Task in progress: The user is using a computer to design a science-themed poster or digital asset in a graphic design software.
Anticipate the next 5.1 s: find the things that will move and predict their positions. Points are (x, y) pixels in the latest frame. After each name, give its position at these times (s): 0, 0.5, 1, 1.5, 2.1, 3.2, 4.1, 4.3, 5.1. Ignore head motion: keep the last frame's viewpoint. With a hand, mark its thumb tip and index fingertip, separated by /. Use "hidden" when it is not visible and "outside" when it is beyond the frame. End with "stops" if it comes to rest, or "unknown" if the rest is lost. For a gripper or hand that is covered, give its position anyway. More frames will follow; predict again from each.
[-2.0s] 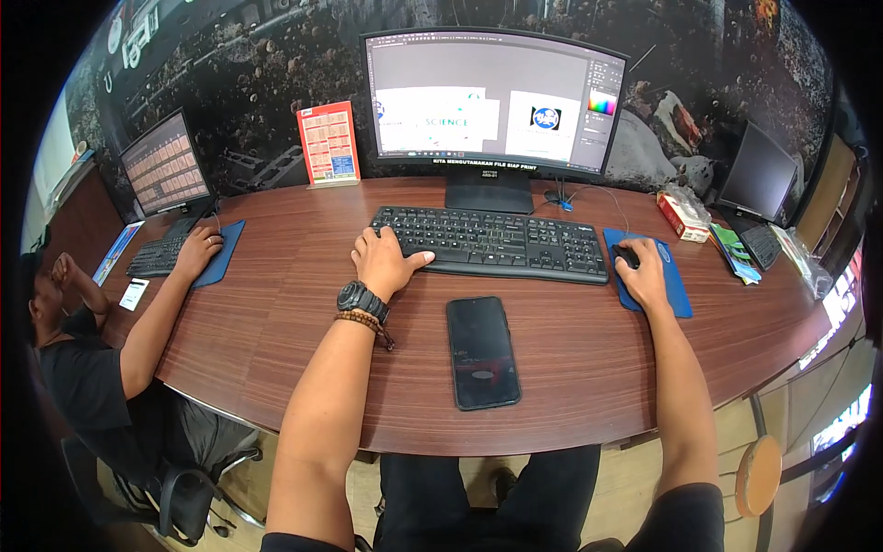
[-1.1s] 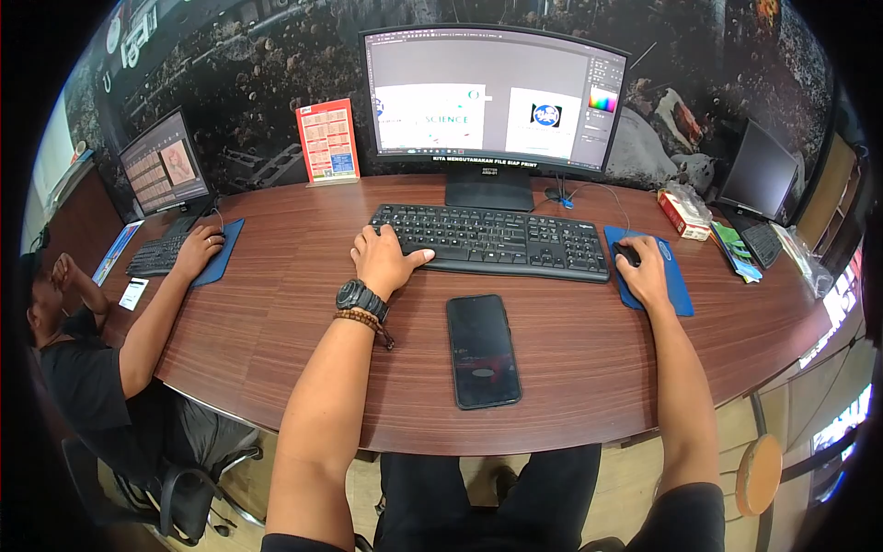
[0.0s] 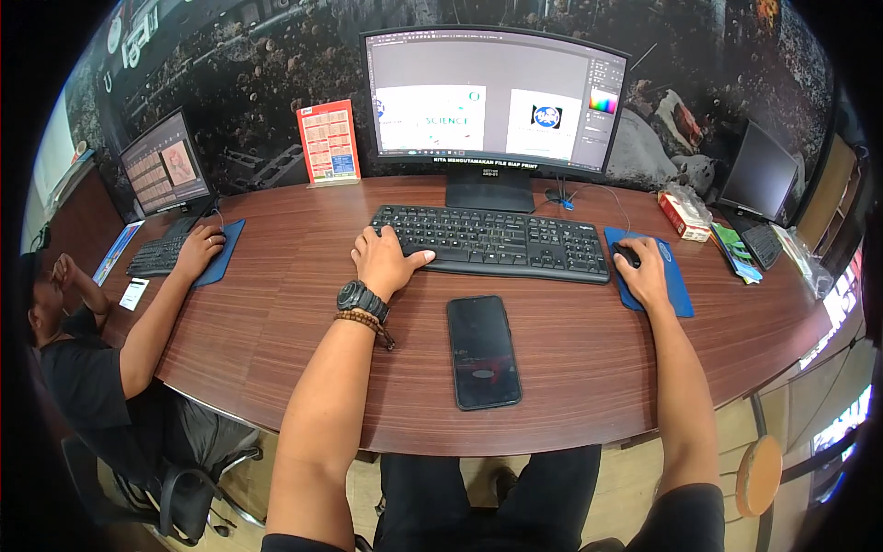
left hand: (429, 256)/(387, 239) (430, 255)/(387, 238) (431, 255)/(388, 238) (429, 255)/(388, 238) (429, 255)/(387, 238) (430, 256)/(387, 238) (429, 255)/(400, 236) (430, 257)/(423, 242) (430, 257)/(422, 243)

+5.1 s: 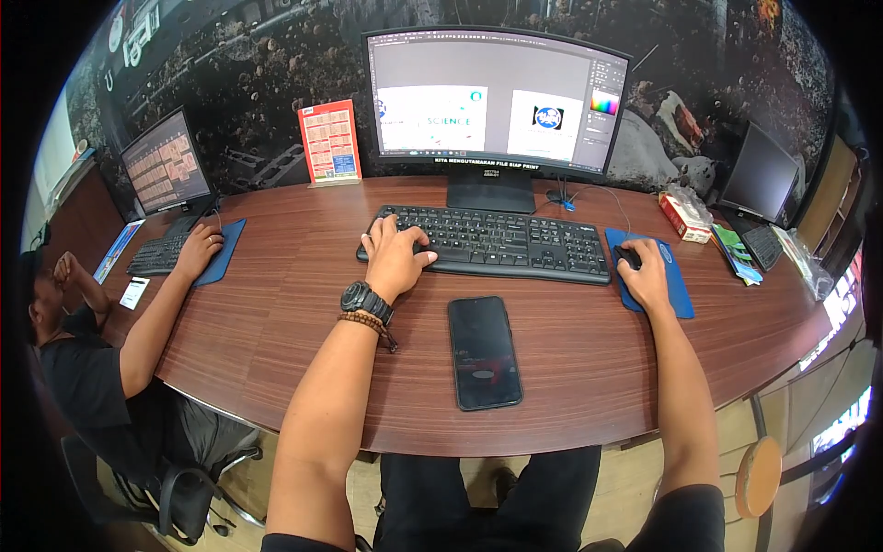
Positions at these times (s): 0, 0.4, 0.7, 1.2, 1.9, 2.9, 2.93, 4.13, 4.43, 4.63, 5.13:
left hand: (431, 257)/(423, 244) (431, 256)/(412, 232) (430, 257)/(380, 241) (430, 258)/(382, 245) (430, 256)/(379, 236) stops

